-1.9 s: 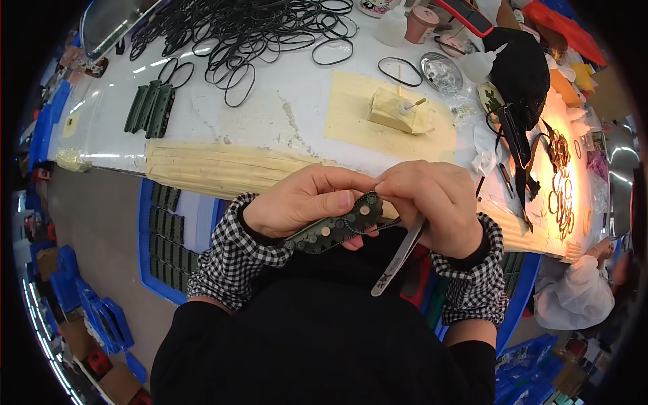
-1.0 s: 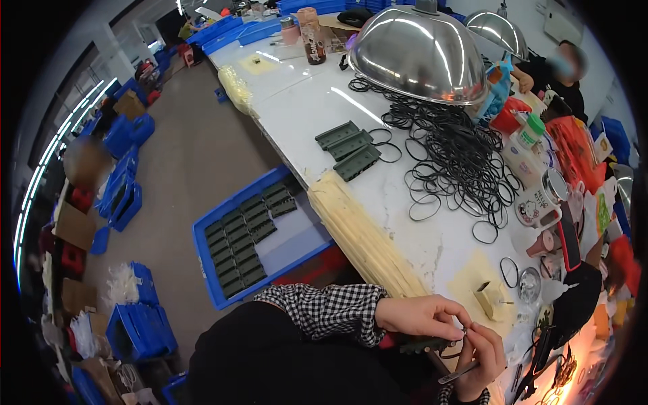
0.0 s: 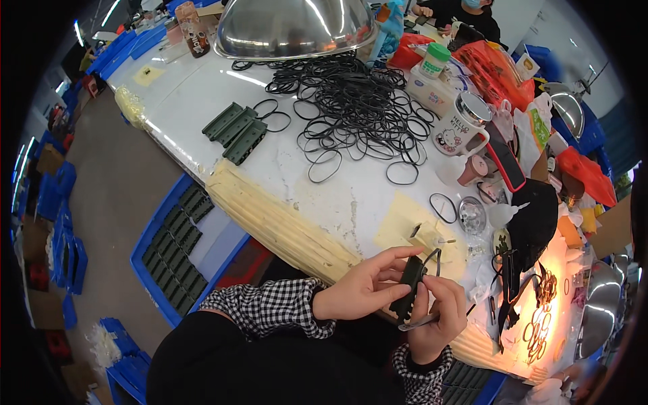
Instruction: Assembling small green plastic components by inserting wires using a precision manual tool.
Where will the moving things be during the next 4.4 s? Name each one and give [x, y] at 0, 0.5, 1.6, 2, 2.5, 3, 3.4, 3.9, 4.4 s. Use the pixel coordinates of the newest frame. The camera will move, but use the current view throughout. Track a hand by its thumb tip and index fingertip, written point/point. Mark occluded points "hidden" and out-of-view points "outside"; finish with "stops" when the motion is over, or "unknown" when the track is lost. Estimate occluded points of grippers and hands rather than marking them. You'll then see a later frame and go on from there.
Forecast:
green plastic tank chassis: [408, 287] [399, 273] [393, 295] [389, 293] [388, 292] [384, 294] [384, 295] [389, 294] [390, 293]
black rubber track loop: [432, 263] [420, 253] [419, 286] [409, 290] [418, 301] [417, 296] stops
metal tweezers: [419, 322] [418, 300] [441, 309] [423, 310] [441, 323] [434, 315] [431, 318] [426, 319] [414, 320]
left hand: [407, 291]/[421, 248] [401, 291]/[409, 236] [391, 296]/[415, 249] [391, 282]/[412, 273] [395, 279]/[415, 275] [392, 284]/[412, 279] [393, 285]/[412, 281] [393, 288]/[415, 273] [396, 289]/[415, 274]
right hand: [420, 285]/[428, 277] [407, 275]/[414, 276] [425, 278]/[433, 270] [423, 277]/[428, 273] [431, 284]/[435, 279] [425, 280]/[429, 275] [424, 283]/[430, 278] [423, 284]/[430, 278] [418, 284]/[429, 281]

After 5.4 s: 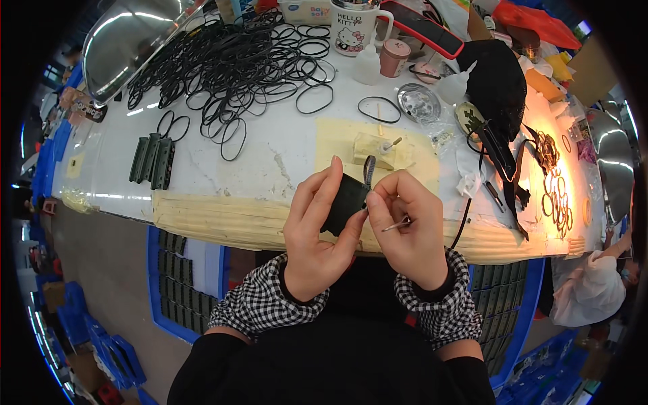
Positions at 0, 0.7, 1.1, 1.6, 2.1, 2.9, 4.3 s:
green plastic tank chassis: [344, 204] [344, 205] [348, 210] [340, 197] [333, 195] [339, 193] [337, 199]
black rubber track loop: [370, 174] [370, 175] [370, 180] [370, 164] [356, 166] [366, 160] [369, 170]
metal tweezers: [398, 224] [396, 222] [392, 219] [368, 231] [357, 239] [364, 242] [361, 231]
left hand: [359, 215]/[338, 160] [357, 219]/[338, 159] [360, 225]/[339, 169] [356, 209]/[329, 157] [348, 207]/[322, 153] [354, 210]/[323, 151] [356, 216]/[328, 158]
right hand: [370, 198]/[379, 204] [368, 198]/[374, 199] [371, 196]/[378, 198] [367, 190]/[372, 179] [358, 196]/[360, 170] [359, 195]/[360, 172] [354, 201]/[364, 201]

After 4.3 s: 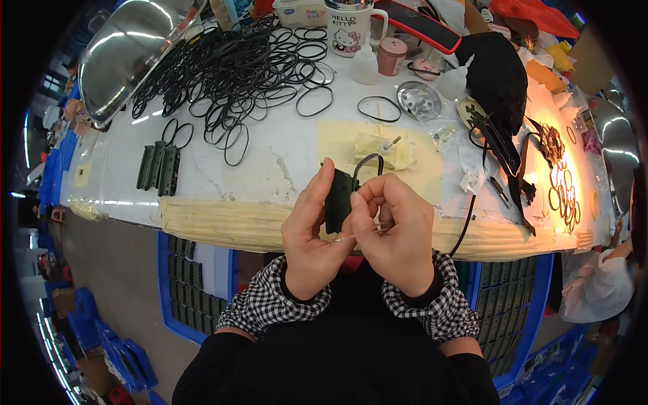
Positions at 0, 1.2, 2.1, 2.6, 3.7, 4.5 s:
green plastic tank chassis: [338, 200] [353, 232] [345, 221] [349, 192] [350, 250] [351, 250]
black rubber track loop: [369, 170] [375, 228] [369, 189] [368, 194] [385, 234] [379, 243]
metal tweezers: [362, 232] [399, 248] [363, 258] [336, 274] [395, 256] [402, 252]
left hand: [357, 217]/[327, 160] [359, 212]/[370, 191] [351, 192]/[349, 166] [349, 198]/[351, 173] [365, 227]/[380, 207] [367, 229]/[380, 208]
right hand: [354, 202]/[365, 201] [376, 205]/[375, 197] [355, 222]/[367, 211] [350, 229]/[358, 228] [380, 212]/[382, 205] [382, 217]/[385, 208]

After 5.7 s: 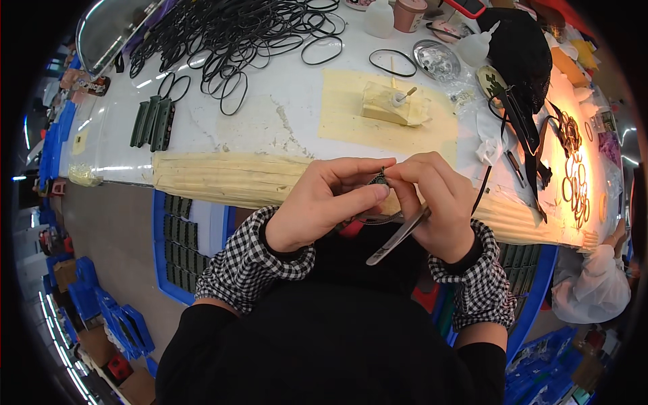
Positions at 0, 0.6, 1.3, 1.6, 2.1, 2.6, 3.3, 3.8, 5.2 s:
green plastic tank chassis: [377, 181] [377, 180] [375, 168] [382, 181] [358, 225] [382, 196] [364, 182] [359, 186] [349, 168]
black rubber track loop: [385, 211] [381, 206] [392, 183] [392, 210] [386, 219] [388, 216] [386, 148] [390, 155] [389, 157]
metal tweezers: [398, 236] [391, 231] [511, 240] [420, 221] [392, 246] [400, 245] [370, 230] [378, 239] [426, 203]
left hand: [381, 191]/[392, 166] [379, 190]/[393, 167] [378, 177]/[387, 145] [385, 191]/[398, 167] [388, 202]/[408, 185] [385, 203]/[400, 183] [371, 156]/[366, 125] [361, 159]/[364, 124] [374, 184]/[356, 124]
right hand: [392, 180]/[396, 168] [390, 175]/[395, 166] [464, 185]/[450, 165] [402, 183]/[403, 167] [406, 199]/[399, 177] [401, 200]/[398, 183] [365, 188]/[381, 183] [366, 189]/[378, 180] [388, 174]/[391, 169]

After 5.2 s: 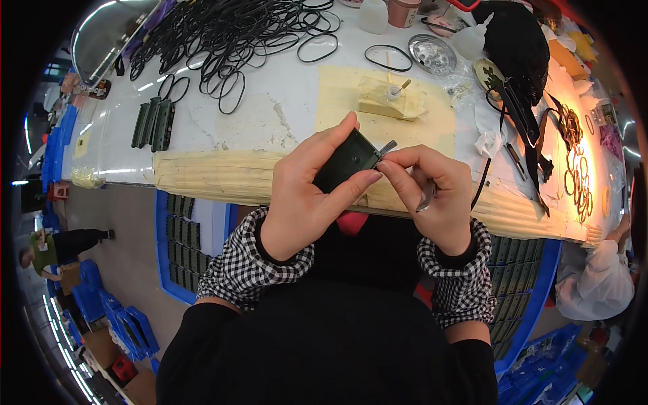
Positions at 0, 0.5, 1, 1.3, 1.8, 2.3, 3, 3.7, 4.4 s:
green plastic tank chassis: [346, 162] [346, 160] [347, 193] [347, 198] [349, 204] [351, 206] [354, 203] [363, 188] [354, 163]
black rubber track loop: [386, 151] [386, 150] [384, 177] [385, 188] [383, 200] [383, 203] [380, 204] [378, 183] [363, 164]
metal tweezers: [425, 196] [420, 203] [407, 196] [406, 202] [396, 219] [402, 226] [392, 232] [408, 215] [362, 263]
left hand: [371, 178]/[353, 119] [367, 176]/[357, 121] [359, 162]/[376, 143] [362, 167]/[379, 146] [371, 174]/[386, 150] [372, 177]/[386, 154] [373, 169]/[377, 142] [362, 157]/[362, 144] [350, 136]/[351, 129]
right hand: [386, 168]/[389, 162] [383, 170]/[387, 163] [384, 154]/[382, 134] [382, 160]/[380, 147] [385, 163]/[389, 152] [388, 171]/[392, 161] [390, 171]/[387, 160] [381, 182]/[385, 168] [362, 211]/[358, 196]

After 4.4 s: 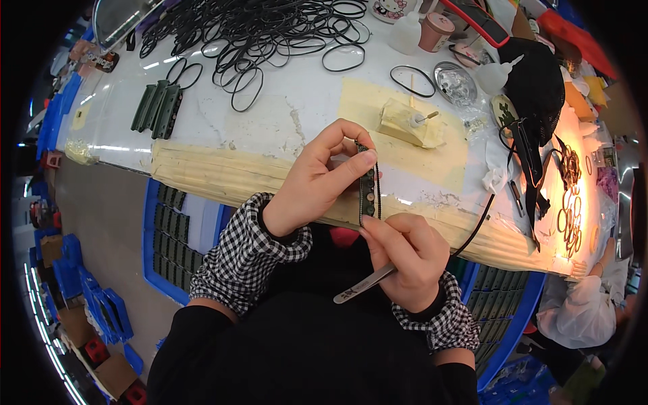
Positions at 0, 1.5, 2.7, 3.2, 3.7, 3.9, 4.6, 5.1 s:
green plastic tank chassis: [368, 184] [362, 167] [361, 166] [361, 177] [357, 183] [358, 183] [345, 172] [344, 167]
black rubber track loop: [377, 187] [373, 168] [372, 166] [372, 178] [366, 185] [368, 185] [352, 169] [351, 165]
metal tweezers: [364, 285] [379, 240] [345, 269] [404, 216] [422, 216] [411, 210] [410, 219] [425, 222]
left hand: [369, 157]/[368, 149] [367, 138]/[366, 129] [369, 135]/[371, 126] [366, 147]/[367, 129] [358, 147]/[359, 130] [357, 149]/[359, 131] [336, 132]/[334, 115] [333, 127]/[332, 112]
right hand: [370, 233]/[369, 219] [371, 210]/[376, 203] [370, 230]/[365, 211] [375, 206]/[379, 206] [372, 211]/[367, 218] [373, 215]/[364, 220] [356, 222]/[358, 218] [366, 224]/[365, 221]

